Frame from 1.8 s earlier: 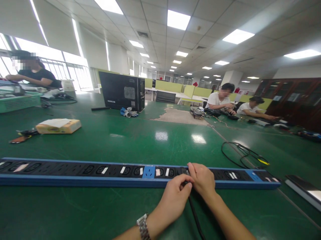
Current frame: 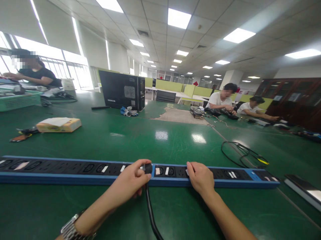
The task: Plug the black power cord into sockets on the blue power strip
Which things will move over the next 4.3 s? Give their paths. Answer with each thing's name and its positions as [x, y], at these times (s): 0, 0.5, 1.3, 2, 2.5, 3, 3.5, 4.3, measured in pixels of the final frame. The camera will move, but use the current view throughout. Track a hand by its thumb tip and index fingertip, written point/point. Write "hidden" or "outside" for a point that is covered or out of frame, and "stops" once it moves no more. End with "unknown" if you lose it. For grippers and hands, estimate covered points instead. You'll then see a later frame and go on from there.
left hand: [153, 175]/[152, 165] [153, 174]/[152, 164] [149, 169]/[147, 160] [151, 173]/[149, 161] [149, 171]/[147, 161] [152, 171]/[148, 162] [155, 176]/[152, 163] [154, 173]/[151, 162]

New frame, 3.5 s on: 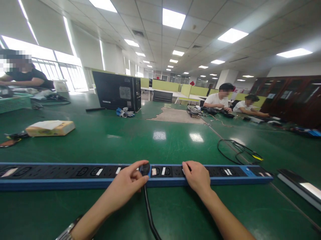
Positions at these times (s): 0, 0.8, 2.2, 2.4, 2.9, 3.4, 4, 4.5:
black power cord with plug: [147, 203] [150, 205] [143, 206] [143, 206] [151, 201] [124, 204] [91, 208] [91, 205]
left hand: [150, 177]/[149, 164] [150, 174]/[147, 163] [148, 181]/[147, 167] [148, 180]/[147, 166] [140, 165]/[134, 152] unknown

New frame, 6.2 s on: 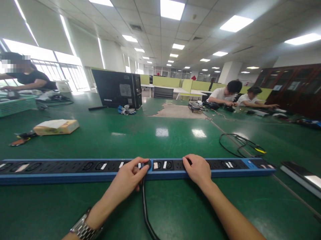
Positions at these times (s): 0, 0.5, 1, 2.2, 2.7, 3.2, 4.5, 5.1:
black power cord with plug: [144, 199] [145, 197] [177, 197] [177, 197] [185, 196] [186, 197] [189, 199] [188, 197]
left hand: [150, 166]/[149, 164] [147, 169]/[145, 159] [177, 164]/[176, 157] [181, 164]/[179, 158] [182, 162]/[179, 157] [184, 164]/[182, 156] [175, 168]/[175, 162] [174, 177]/[174, 162]
right hand: [185, 158]/[184, 161] [186, 157]/[184, 160] [196, 148]/[191, 154] [192, 152]/[188, 159] [184, 162]/[177, 156] [185, 160]/[179, 158] [181, 161]/[179, 161] [176, 166]/[176, 159]

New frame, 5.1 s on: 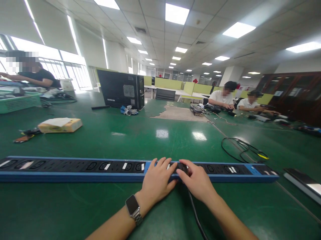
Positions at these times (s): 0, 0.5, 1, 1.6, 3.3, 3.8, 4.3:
black power cord with plug: [192, 200] [230, 198] [258, 198] [254, 200] [286, 197] [288, 203] [288, 204]
right hand: [180, 168]/[178, 162] [207, 162]/[203, 157] [225, 164]/[220, 159] [224, 170]/[217, 161] [246, 165]/[240, 161] [248, 165]/[245, 161] unknown

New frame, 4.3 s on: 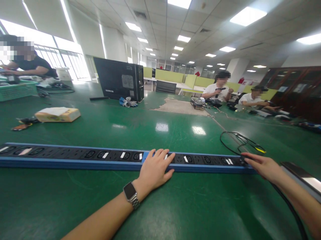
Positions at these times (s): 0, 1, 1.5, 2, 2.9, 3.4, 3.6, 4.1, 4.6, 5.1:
black power cord with plug: [280, 194] [280, 195] [270, 137] [291, 189] [281, 184] [285, 187] [284, 187] [282, 188] [283, 190] [280, 189]

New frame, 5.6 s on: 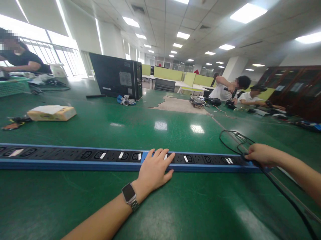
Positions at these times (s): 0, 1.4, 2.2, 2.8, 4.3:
black power cord with plug: [283, 192] [250, 187] [214, 188] [203, 187] [194, 188]
right hand: [247, 154]/[252, 158] [215, 151]/[219, 153] [185, 153]/[184, 152] [178, 151]/[180, 152] [176, 151]/[180, 157]

